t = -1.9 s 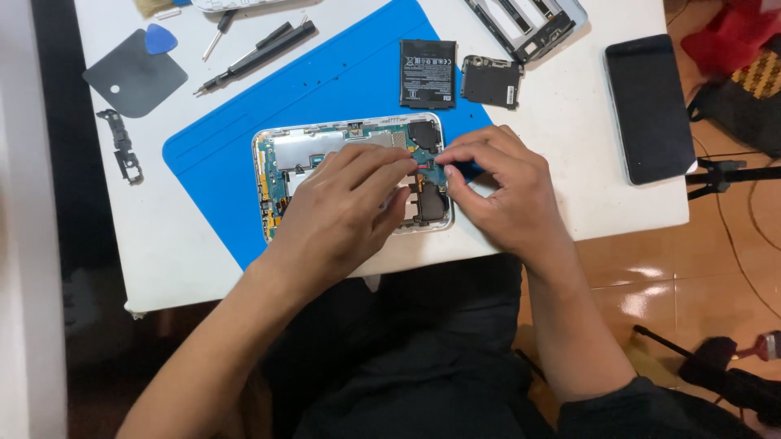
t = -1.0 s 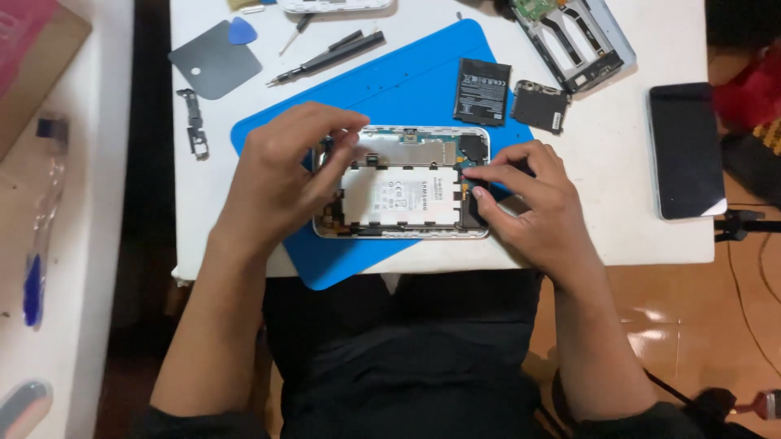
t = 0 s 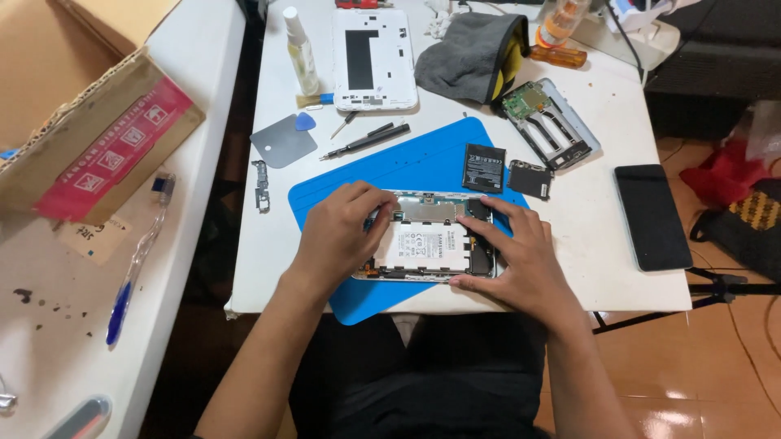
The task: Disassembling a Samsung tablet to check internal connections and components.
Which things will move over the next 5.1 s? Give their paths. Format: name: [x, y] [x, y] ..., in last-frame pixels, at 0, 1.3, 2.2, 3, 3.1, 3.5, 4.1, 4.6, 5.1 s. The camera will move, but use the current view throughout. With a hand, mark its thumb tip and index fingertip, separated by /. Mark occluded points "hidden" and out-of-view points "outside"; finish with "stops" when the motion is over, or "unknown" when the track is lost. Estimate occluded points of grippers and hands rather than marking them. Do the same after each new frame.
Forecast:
white Samsung tablet back cover: [373, 59] [390, 55] [432, 144] [424, 200] [474, 230] [549, 200] [484, 225] [430, 241] [425, 234]
left hand: [387, 207]/[392, 202] [370, 110]/[375, 98] [352, 190]/[344, 174] [347, 239]/[338, 220] [408, 268]/[393, 241] [355, 255]/[368, 239] [367, 264]/[360, 228] [368, 268]/[357, 245] [375, 276]/[354, 230]
right hand: [452, 283]/[458, 218] [453, 283]/[465, 219] [472, 263]/[487, 210] [534, 226]/[515, 211] [555, 222]/[537, 204] [601, 208]/[590, 184] [543, 221]/[535, 198] [479, 234]/[482, 213] [474, 233]/[498, 203]

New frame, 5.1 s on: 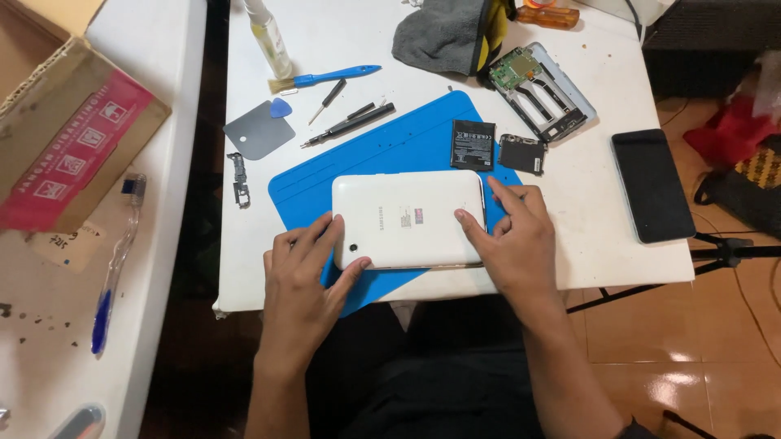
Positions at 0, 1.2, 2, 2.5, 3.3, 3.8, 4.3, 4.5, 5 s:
white Samsung tablet back cover: [409, 219] [417, 177] [423, 118] hidden hidden hidden hidden hidden [397, 120]
left hand: [363, 265]/[337, 219] [360, 223]/[334, 178] [337, 103]/[323, 128] [337, 107]/[320, 133] [297, 165]/[282, 180] [285, 173]/[269, 185] [279, 176]/[263, 187] [278, 178]/[261, 187] [284, 127]/[261, 136]
right hand: [463, 214]/[488, 180] [504, 181]/[518, 129] [503, 95]/[495, 93] [503, 97]/[486, 106] [505, 96]/[484, 103] [519, 90]/[487, 99] [519, 88]/[484, 99] [510, 89]/[482, 99] [515, 86]/[497, 97]

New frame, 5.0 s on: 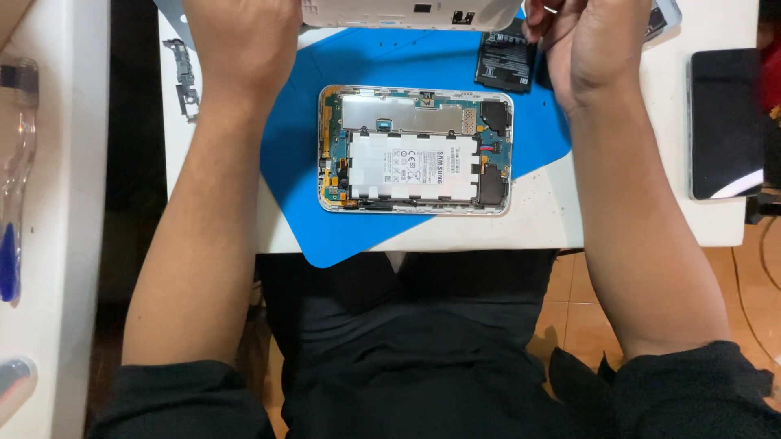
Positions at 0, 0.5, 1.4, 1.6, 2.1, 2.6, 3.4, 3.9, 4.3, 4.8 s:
white Samsung tablet back cover: [409, 11] [415, 0] [395, 163] [411, 179] [412, 168] [412, 163] [408, 161] [412, 170] [418, 179] [412, 202]
Samsung tablet body: [415, 150] [415, 150] [415, 150] [415, 150] [415, 150] [415, 150] [415, 150] [412, 113] [417, 142] [412, 193]
left hand: [245, 9]/[212, 22] outside [248, 116]/[270, 97] [285, 126]/[301, 120] [323, 131]/[320, 126] [341, 139]/[317, 119] [342, 158]/[325, 119] [322, 175]/[263, 93] [311, 182]/[304, 162] [343, 208]/[331, 182]
right hand: outside outside [449, 248]/[494, 164] [459, 245]/[496, 179] [449, 232]/[488, 167] [458, 223]/[493, 170] [482, 175]/[510, 135] [484, 171]/[513, 127] [494, 181]/[518, 151] [478, 214]/[503, 190]

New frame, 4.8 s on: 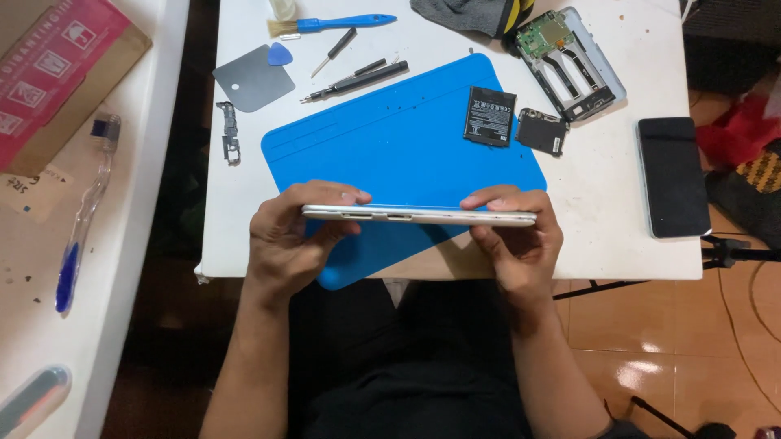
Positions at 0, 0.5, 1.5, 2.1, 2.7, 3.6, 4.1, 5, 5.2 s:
white Samsung tablet back cover: [419, 218] [421, 221] [419, 223] [437, 211] [442, 231] [450, 215] [400, 214] [393, 209] [394, 209]
Samsung tablet body: [419, 211] [423, 215] [423, 217] [441, 205] [447, 227] [454, 206] [399, 209] [390, 205] [391, 205]
left hand: [362, 223]/[354, 199] [359, 224]/[357, 210] [343, 223]/[351, 206] [451, 210]/[441, 195] [454, 222]/[440, 226] [409, 233]/[422, 193] [363, 228]/[369, 197] [341, 220]/[358, 194] [339, 221]/[357, 193]
right hand: [472, 229]/[492, 210] [495, 230]/[494, 216] [489, 233]/[488, 216] [480, 219]/[487, 208] [470, 238]/[478, 223] [454, 225]/[477, 192] [399, 223]/[423, 194] [393, 217]/[416, 188] [392, 218]/[414, 190]

